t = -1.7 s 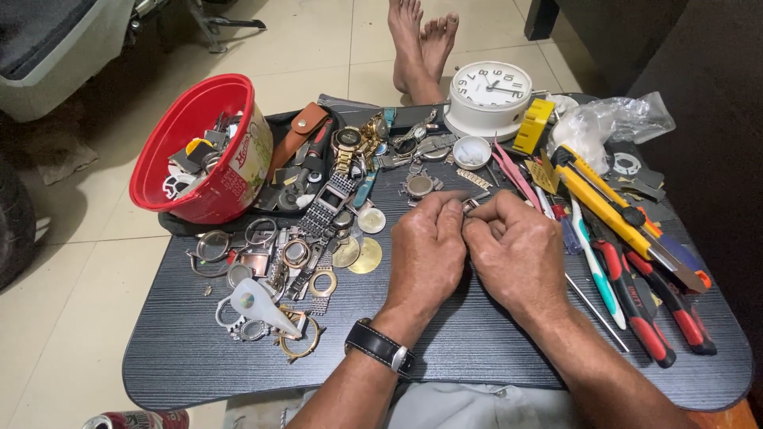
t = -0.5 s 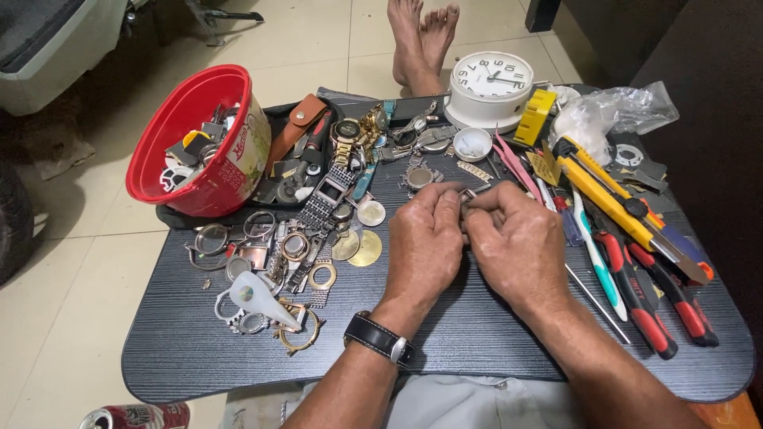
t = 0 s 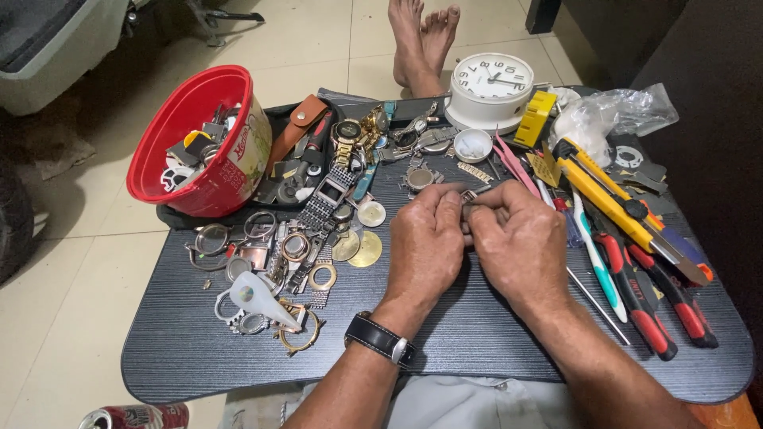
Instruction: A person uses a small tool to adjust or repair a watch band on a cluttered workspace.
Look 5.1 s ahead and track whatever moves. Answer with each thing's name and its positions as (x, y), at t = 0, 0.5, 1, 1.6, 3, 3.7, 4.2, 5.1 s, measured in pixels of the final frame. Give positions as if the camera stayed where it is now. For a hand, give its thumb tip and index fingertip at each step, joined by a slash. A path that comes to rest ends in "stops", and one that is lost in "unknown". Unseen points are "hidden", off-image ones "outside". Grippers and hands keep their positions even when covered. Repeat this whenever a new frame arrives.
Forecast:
left hand: (446, 194)/(462, 190) (448, 195)/(465, 188) (449, 195)/(464, 187) (447, 194)/(459, 185) (456, 199)/(460, 194) (441, 189)/(453, 183) (430, 183)/(443, 174) (440, 189)/(459, 180)
right hand: (485, 213)/(473, 204) (486, 211)/(475, 205) (487, 214)/(478, 207) (495, 210)/(484, 200) (501, 198)/(496, 186) (484, 211)/(479, 205) (480, 217)/(472, 213) (488, 215)/(480, 213)

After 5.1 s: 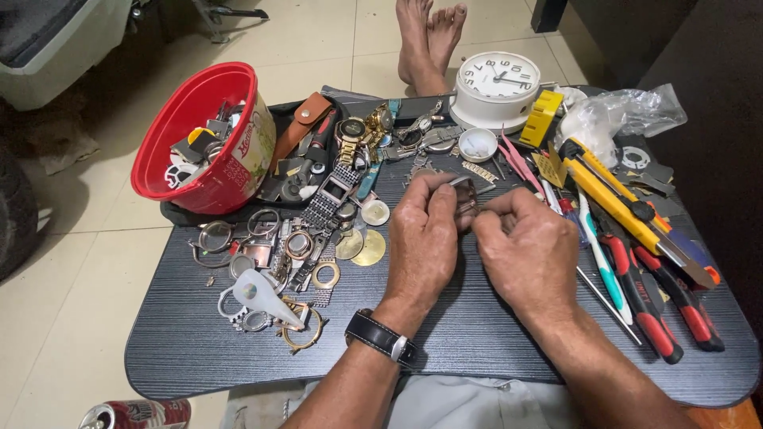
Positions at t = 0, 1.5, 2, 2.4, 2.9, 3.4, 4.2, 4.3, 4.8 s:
thin metal hand tool: (476, 209) hidden hidden (490, 206) (483, 199) (484, 196) (480, 196) (482, 194) (476, 199)
left hand: (444, 189)/(463, 180) (451, 194)/(463, 178) (450, 208)/(454, 178) (446, 203)/(449, 187) (441, 197)/(451, 197) (446, 195)/(455, 196) stops
right hand: (493, 216)/(485, 213) (499, 198)/(496, 195) (492, 202)/(489, 196) (504, 196)/(506, 197) (496, 195)/(494, 197) (502, 190)/(499, 194) (496, 194)/(494, 196) (499, 191)/(500, 192) (483, 200)/(484, 202)

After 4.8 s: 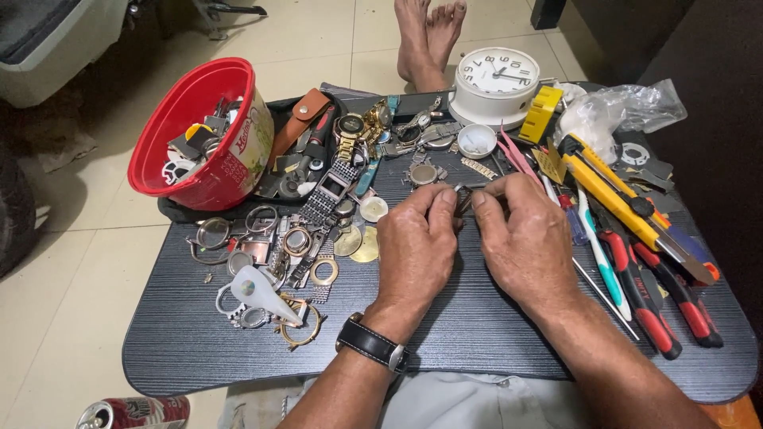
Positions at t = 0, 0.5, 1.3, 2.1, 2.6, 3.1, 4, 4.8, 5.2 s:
right hand: (481, 197)/(482, 199) (479, 196)/(482, 198) (494, 194)/(492, 200) (497, 194)/(493, 198) (486, 199)/(484, 202) (481, 199)/(482, 203) (496, 192)/(492, 196) (500, 189)/(498, 191) (488, 197)/(488, 201)

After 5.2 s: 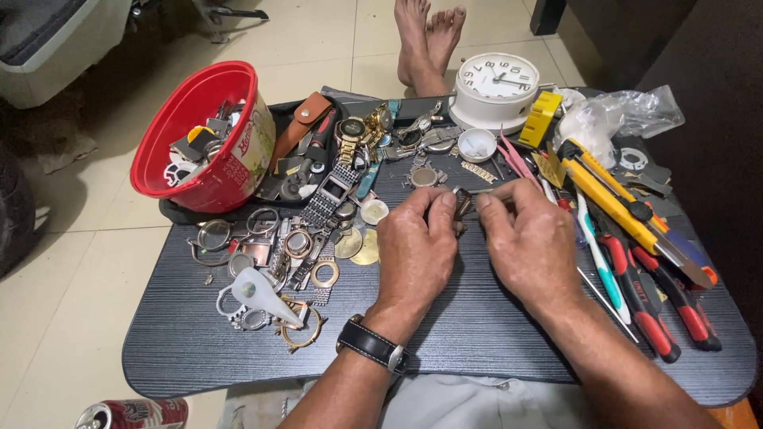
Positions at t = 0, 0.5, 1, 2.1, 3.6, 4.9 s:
right hand: (488, 200)/(488, 203) (494, 195)/(493, 200) (498, 192)/(495, 200) (497, 193)/(492, 199) (490, 197)/(488, 200) (502, 193)/(499, 198)

